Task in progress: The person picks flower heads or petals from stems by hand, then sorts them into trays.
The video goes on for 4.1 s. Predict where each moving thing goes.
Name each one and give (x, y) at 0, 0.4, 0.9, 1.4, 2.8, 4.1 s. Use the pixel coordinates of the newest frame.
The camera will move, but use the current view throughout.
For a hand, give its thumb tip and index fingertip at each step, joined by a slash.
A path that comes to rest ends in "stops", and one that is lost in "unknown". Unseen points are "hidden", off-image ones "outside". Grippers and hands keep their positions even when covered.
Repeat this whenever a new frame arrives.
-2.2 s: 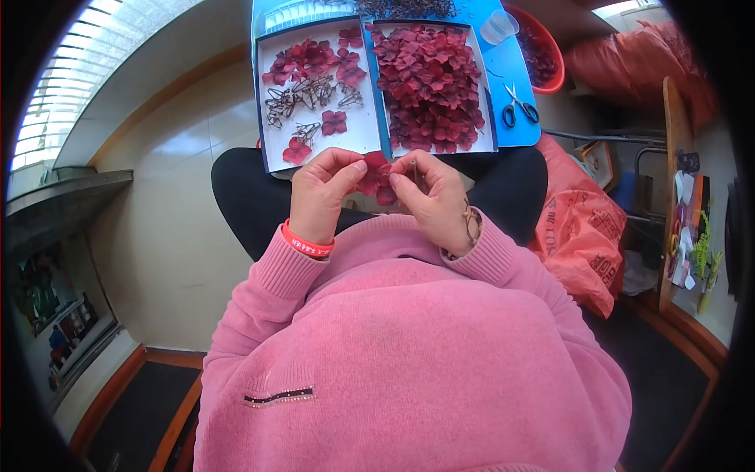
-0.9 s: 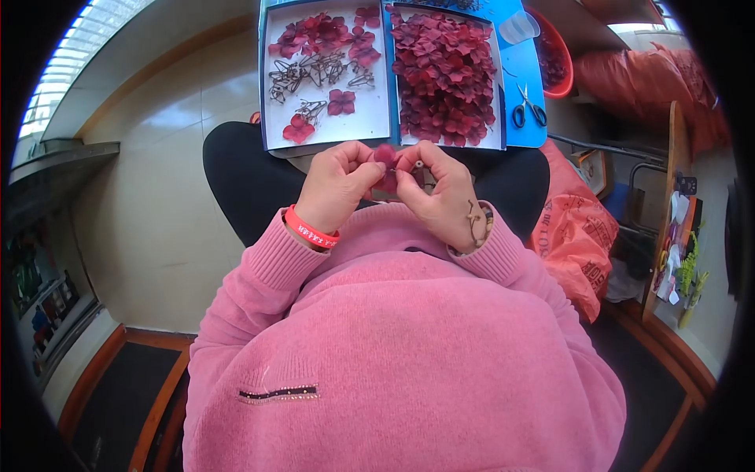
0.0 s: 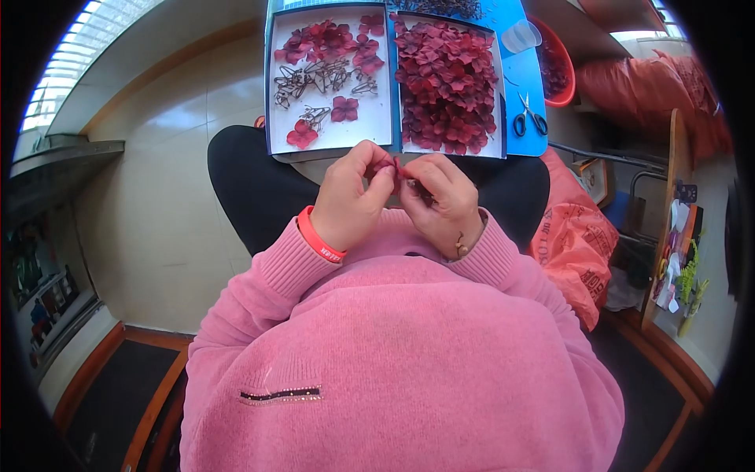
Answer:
stem sprig with dark red flowers: (399, 179) (409, 178) (422, 170) (417, 171) (410, 168) (400, 195)
left hand: (388, 169)/(390, 170) (396, 181)/(399, 176) (403, 188)/(414, 176) (402, 194)/(412, 176) (395, 163)/(394, 149) (394, 178)/(391, 174)
right hand: (409, 184)/(409, 170) (413, 182)/(414, 170) (422, 173)/(416, 162) (428, 161)/(417, 153) (420, 159)/(401, 166) (400, 182)/(394, 179)

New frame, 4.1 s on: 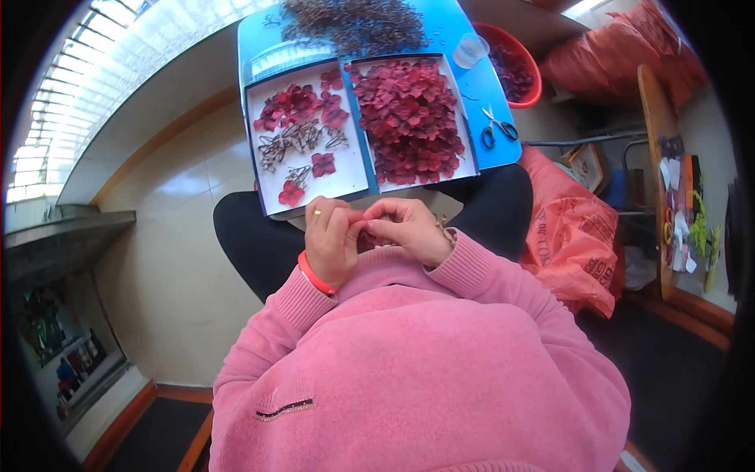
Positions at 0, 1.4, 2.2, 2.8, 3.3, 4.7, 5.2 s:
stem sprig with dark red flowers: (370, 234) (438, 200) (427, 219) (414, 222) (409, 217) (402, 220) (403, 215)
left hand: (362, 221)/(358, 218) (396, 134)/(401, 135) (387, 206)/(410, 193) (394, 208)/(399, 204) (386, 202)/(390, 203) (392, 200)/(399, 201) (395, 200)/(400, 200)
right hand: (369, 223)/(365, 221) (443, 190)/(441, 188) (434, 207)/(430, 206) (422, 214)/(420, 212) (418, 210)/(417, 208) (413, 215)/(416, 212) (412, 213)/(417, 210)

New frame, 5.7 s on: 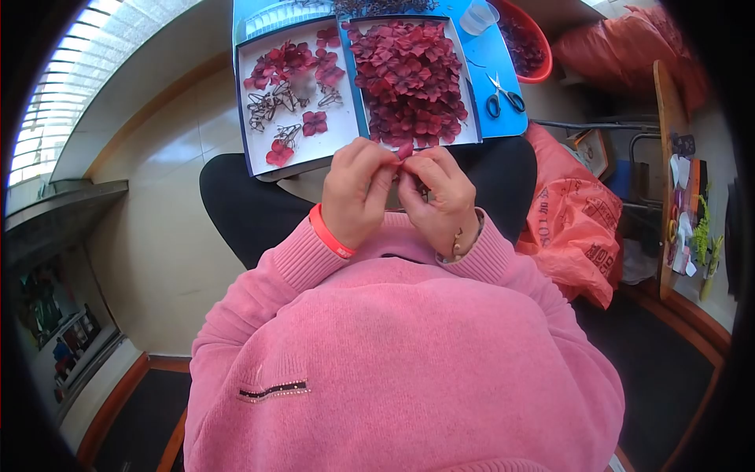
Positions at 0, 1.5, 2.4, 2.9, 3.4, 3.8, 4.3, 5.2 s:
stem sprig with dark red flowers: (403, 171) (414, 176) (415, 177) (416, 171) (407, 176) (419, 167) (411, 157) (416, 162)
left hand: (388, 164)/(391, 160) (395, 195)/(404, 183) (399, 195)/(414, 182) (399, 186)/(409, 175) (404, 194)/(402, 167) (404, 172)/(405, 163) (402, 169)/(408, 158) (380, 164)/(382, 153)
right hand: (406, 176)/(406, 167) (414, 181)/(410, 171) (420, 177)/(413, 169) (419, 167)/(410, 157) (414, 171)/(411, 163) (418, 173)/(424, 165) (416, 174)/(420, 161) (436, 169)/(437, 163)

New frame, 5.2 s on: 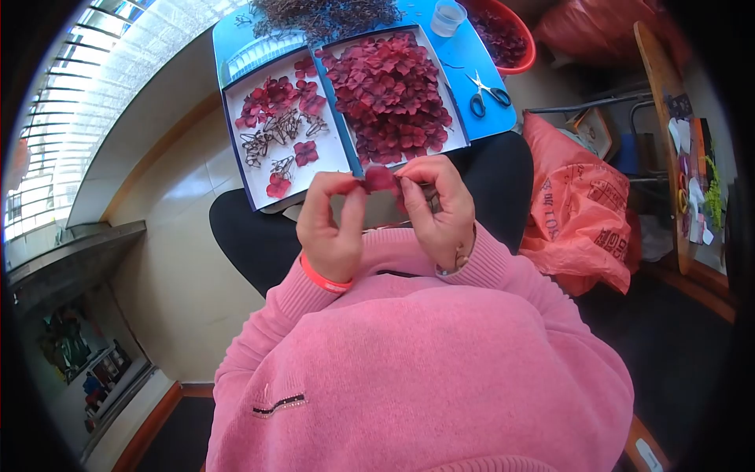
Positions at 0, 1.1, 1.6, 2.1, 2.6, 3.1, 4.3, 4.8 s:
stem sprig with dark red flowers: (387, 183) (381, 227) (379, 219) (376, 209) (377, 202) (386, 201) (384, 210) (419, 204)
left hand: (354, 191)/(353, 181) (354, 208)/(356, 201) (358, 207)/(363, 205) (364, 195)/(367, 195) (369, 196)/(370, 195) (372, 210)/(377, 200) (370, 219)/(373, 207) (397, 221)/(409, 200)
right hand: (409, 185)/(407, 181) (390, 232)/(388, 230) (387, 215)/(390, 214) (385, 205)/(388, 203) (389, 200)/(390, 193) (391, 204)/(390, 196) (387, 199)/(381, 192) (424, 189)/(415, 186)

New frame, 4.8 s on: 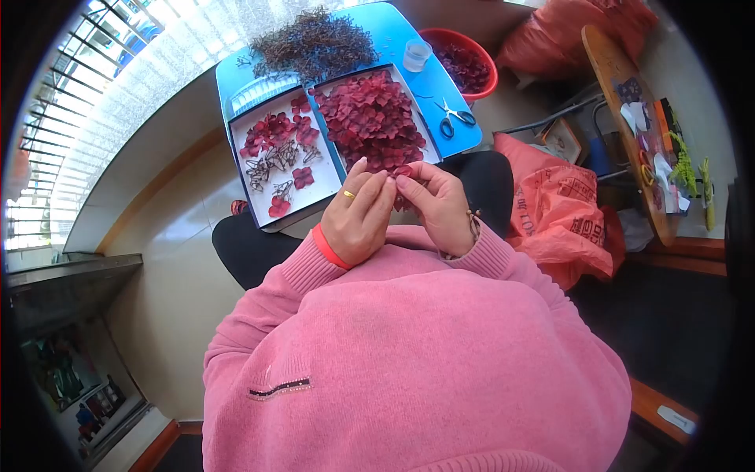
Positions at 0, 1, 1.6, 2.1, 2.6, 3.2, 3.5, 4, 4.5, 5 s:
stem sprig with dark red flowers: (400, 189) (369, 168) (359, 167) (352, 173) (361, 153) (363, 156) (363, 153) (354, 151) (361, 171) (363, 170)
left hand: (385, 204)/(392, 184) (351, 163)/(352, 161) (346, 148)/(367, 153) (346, 150)/(358, 156) (341, 173)/(342, 159) (353, 174)/(357, 170) (352, 164)/(355, 165) (347, 158)/(355, 159) (336, 149)/(345, 142) (356, 154)/(357, 159)
right hand: (403, 178)/(396, 177) (370, 153)/(366, 147) (378, 157)/(377, 144) (366, 163)/(367, 153) (379, 153)/(378, 153) (377, 154)/(375, 155) (375, 152)/(374, 152) (366, 160)/(366, 155) (373, 149)/(369, 147) (363, 164)/(366, 164)

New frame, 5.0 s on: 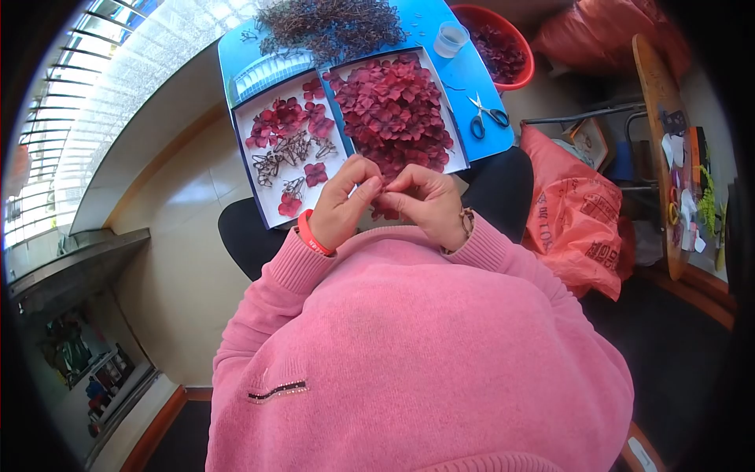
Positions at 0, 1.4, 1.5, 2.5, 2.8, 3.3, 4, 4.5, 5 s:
stem sprig with dark red flowers: (385, 201) (427, 197) (431, 193) (420, 189) (416, 189) (426, 194) (420, 193) (405, 177) (414, 175)
dark red fabric flower head: hidden hidden (388, 125) (403, 155) (395, 156) (388, 166) (393, 166) hidden hidden
left hand: (378, 183)/(379, 186) (382, 125)/(381, 121) (378, 128)/(382, 122) (398, 162)/(396, 154) (395, 158)/(397, 157) (377, 159)/(383, 160) (386, 165)/(390, 167) (386, 164)/(387, 160) (380, 181)/(393, 172)
right hand: (384, 194)/(388, 193) (417, 178)/(415, 179) (419, 169)/(417, 170) (415, 166)/(417, 168) (411, 164)/(409, 165) (414, 172)/(415, 171) (409, 172)/(409, 172) (404, 176)/(405, 166) (414, 181)/(413, 168)

